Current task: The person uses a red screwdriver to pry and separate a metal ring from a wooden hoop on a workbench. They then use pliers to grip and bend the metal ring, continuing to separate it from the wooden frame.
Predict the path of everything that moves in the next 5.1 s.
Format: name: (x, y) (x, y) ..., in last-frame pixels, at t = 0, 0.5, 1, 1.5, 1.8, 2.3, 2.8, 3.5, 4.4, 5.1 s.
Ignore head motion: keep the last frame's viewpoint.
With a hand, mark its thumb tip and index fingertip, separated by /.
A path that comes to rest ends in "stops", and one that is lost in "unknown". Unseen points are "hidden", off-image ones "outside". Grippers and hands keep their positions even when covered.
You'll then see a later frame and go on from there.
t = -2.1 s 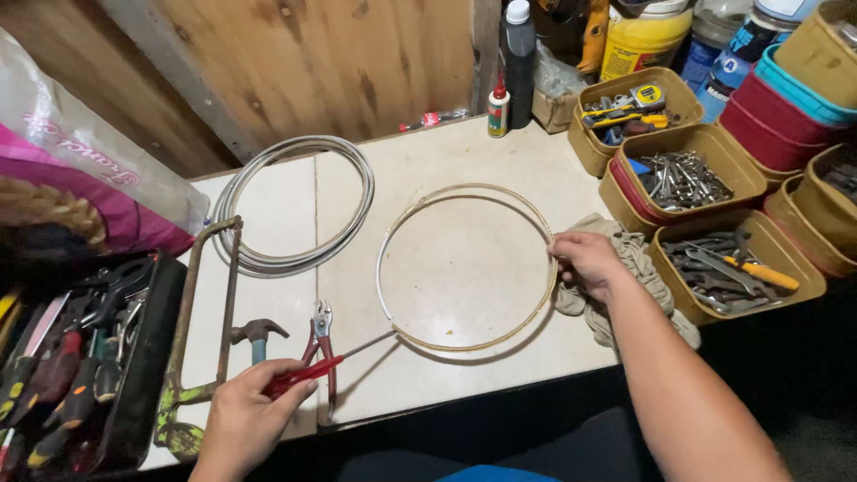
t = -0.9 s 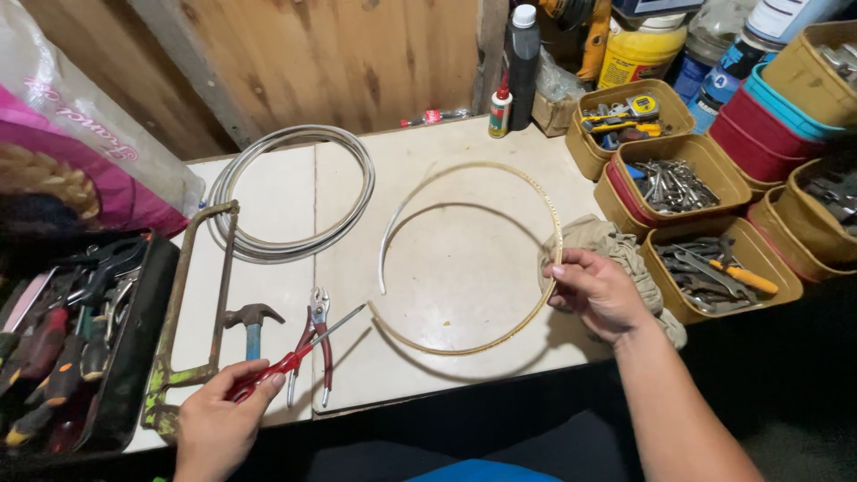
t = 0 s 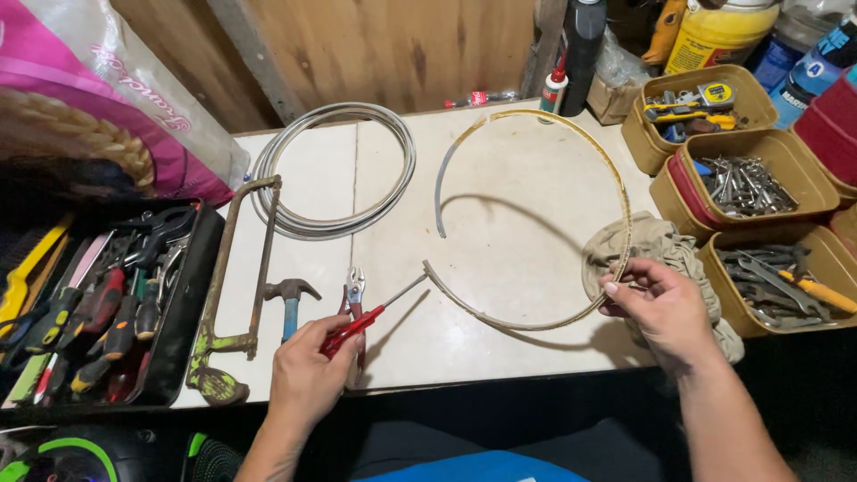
red-handled screwdriver: (368, 317) (365, 288) (369, 318) (350, 329) (375, 335) (504, 321) (499, 271) (359, 314) (334, 391) (348, 376)
gold and silver open hoop: (625, 204) (629, 200) (615, 211) (580, 245) (579, 241) (575, 244) (582, 177) (463, 121) (457, 182) (476, 197)
dirty beige rag: (663, 257) (663, 257) (663, 257) (663, 257) (655, 288) (648, 268) (645, 249) (535, 310) (515, 318) (644, 365)
left hand: (356, 340)/(350, 320) (364, 328)/(348, 309) (360, 347)/(350, 336) (335, 362)/(326, 347) (379, 372)/(368, 342) (475, 342)/(461, 334) (445, 299)/(457, 273) (327, 337)/(326, 316) (306, 414)/(298, 393) (333, 397)/(325, 377)
right hand: (609, 287)/(618, 269) (611, 282)/(620, 266) (602, 285)/(610, 271) (552, 311)/(554, 297) (602, 286)/(620, 253) (630, 298)/(642, 264) (602, 256)/(625, 230) (449, 327)/(443, 307) (439, 301)/(454, 289) (652, 419)/(644, 399)

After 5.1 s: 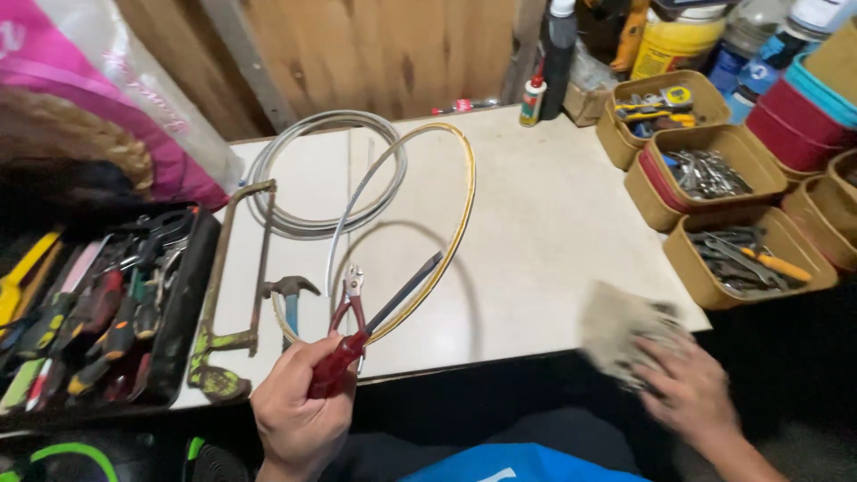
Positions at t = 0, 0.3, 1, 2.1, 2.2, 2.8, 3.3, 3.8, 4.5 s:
red-handled screwdriver: (364, 335) (424, 306) (469, 300) (321, 294) stops
gold and silver open hoop: (473, 171) (552, 161) (552, 230) (528, 220) stops
dirty beige rag: (629, 335) (754, 448) (599, 230) (608, 244) stops
blue-handled claw hammer: (291, 321) (291, 321) (291, 321) (291, 321) (291, 321) (291, 321) (291, 321) (290, 318) (250, 307)
left hand: (348, 360)/(341, 339) (400, 332)/(403, 310) (453, 334)/(439, 309) (543, 391)/(503, 290) (515, 351)/(454, 271) (491, 427)/(493, 352) (442, 391)/(439, 349) (295, 370)/(271, 343) (257, 333)/(245, 342)
right hand: (640, 386)/(632, 368) (772, 461)/(766, 441) (576, 240)/(606, 178) (528, 248)/(474, 229) (447, 325)/(448, 268) (435, 419)/(416, 347) (439, 412)/(422, 388) (504, 291)/(507, 281) (477, 316)/(480, 302)

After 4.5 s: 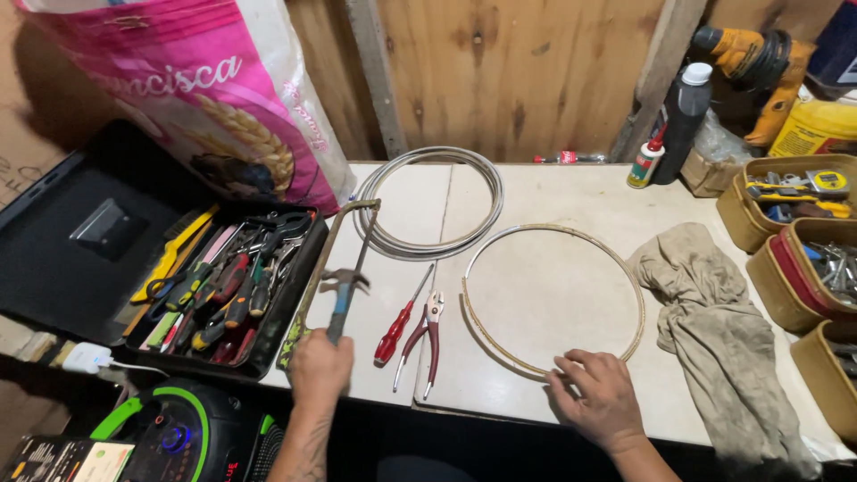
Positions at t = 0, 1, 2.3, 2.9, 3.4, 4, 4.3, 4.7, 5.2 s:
red-handled screwdriver: (404, 313) (369, 325) stops
gold and silver open hoop: (637, 285) (637, 285) (637, 285) (637, 285) (637, 285) (680, 325) (699, 300) (750, 260) (847, 249)
left hand: (341, 338)/(328, 343) (371, 364)/(362, 340) (436, 385)/(414, 356) (437, 385)/(415, 356) (472, 360)/(460, 356) (476, 366)/(480, 377) (475, 363)/(475, 375) (481, 373)/(479, 362) (515, 413)/(512, 404)
right hand: (551, 376)/(557, 362) (531, 398)/(531, 388) (546, 424)/(552, 410) (550, 424)/(554, 414) (555, 425)/(557, 420) (544, 434)/(546, 427) (552, 434)/(552, 425) (558, 427)/(556, 421) (569, 424)/(564, 421)

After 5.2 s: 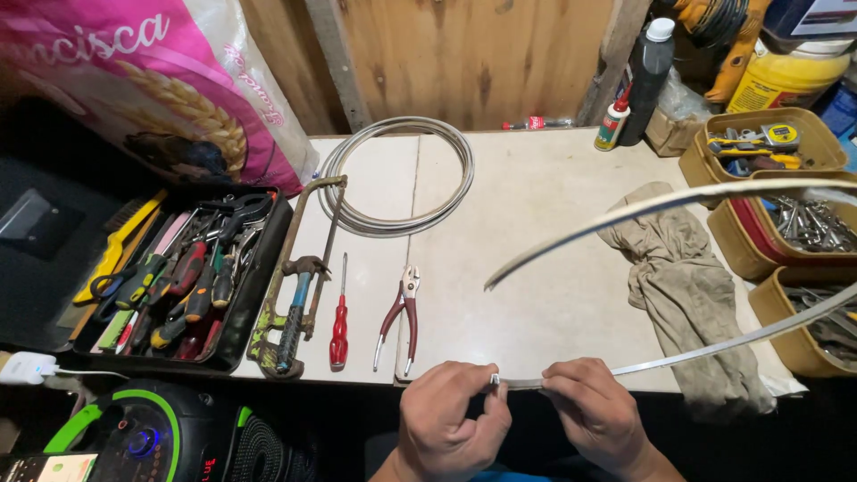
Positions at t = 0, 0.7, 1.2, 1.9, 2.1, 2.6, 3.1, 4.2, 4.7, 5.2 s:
gold and silver open hoop: (837, 186) (831, 187) (825, 189) (610, 290) (613, 285) (568, 264) stops
left hand: (498, 383)/(495, 374) (504, 387)/(498, 378) (505, 389)/(501, 381) (470, 347)/(468, 359) (469, 365)/(469, 380) (542, 451)/(545, 354) (537, 434)/(536, 361) (536, 415)/(532, 342) (546, 395)/(577, 375) (541, 459)/(559, 384)
right hand: (551, 387)/(546, 385) (550, 393)/(543, 388) (549, 392)/(540, 389) (550, 397)/(543, 387) (572, 392)/(557, 385) (518, 400)/(496, 339) (491, 370)/(491, 305) (548, 330)/(506, 309) unknown

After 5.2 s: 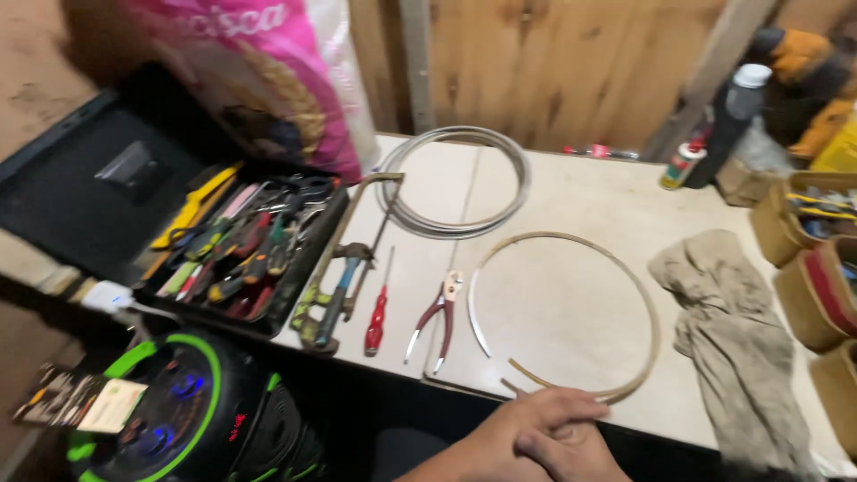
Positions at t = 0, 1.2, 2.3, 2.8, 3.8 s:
red-handled screwdriver: (380, 303) (380, 303) (436, 321) (458, 352) (462, 352)
gold and silver open hoop: (648, 297) (573, 240) (570, 218) (580, 211) (579, 211)
left hand: (575, 479)/(602, 411) (446, 341)/(428, 324) (423, 341)/(425, 321) (442, 370)/(449, 353) (447, 373)/(451, 358)
right hand: (522, 437)/(521, 442) (608, 351)/(615, 348) (522, 364)/(525, 351) (514, 356)/(514, 348) (514, 354)/(514, 349)

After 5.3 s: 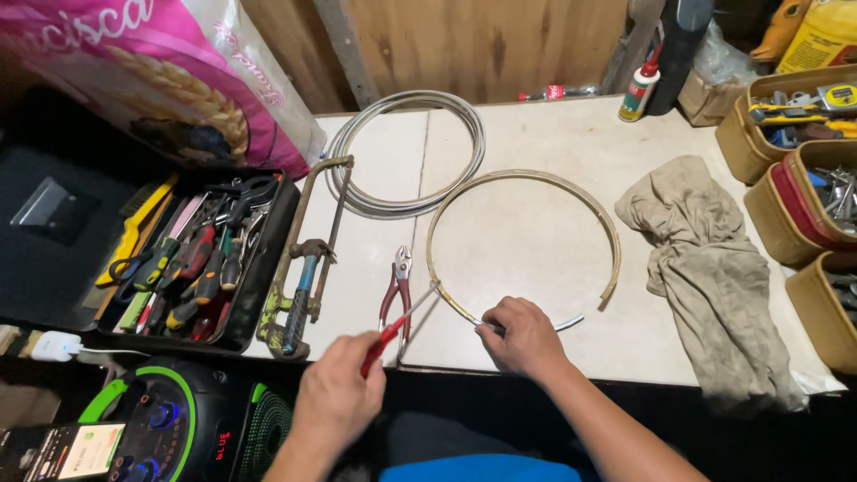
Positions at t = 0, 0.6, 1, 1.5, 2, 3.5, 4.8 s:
red-handled screwdriver: (394, 328) (425, 338) (435, 336) (452, 343) (469, 350) (448, 329) (464, 342)
gold and silver open hoop: (509, 173) (512, 173) (510, 173) (505, 176) (535, 176) (597, 205) (570, 187)
left hand: (376, 366)/(379, 335) (408, 356)/(416, 335) (424, 350)/(421, 333) (558, 349)/(548, 327) (501, 416)/(500, 395) (454, 368)/(457, 346) (480, 399)/(474, 351)
right hand: (480, 329)/(487, 327) (482, 329)/(488, 324) (485, 329)/(486, 324) (485, 333)/(488, 325) (484, 326)/(492, 326) (478, 304)/(477, 321) (473, 309)/(474, 302)

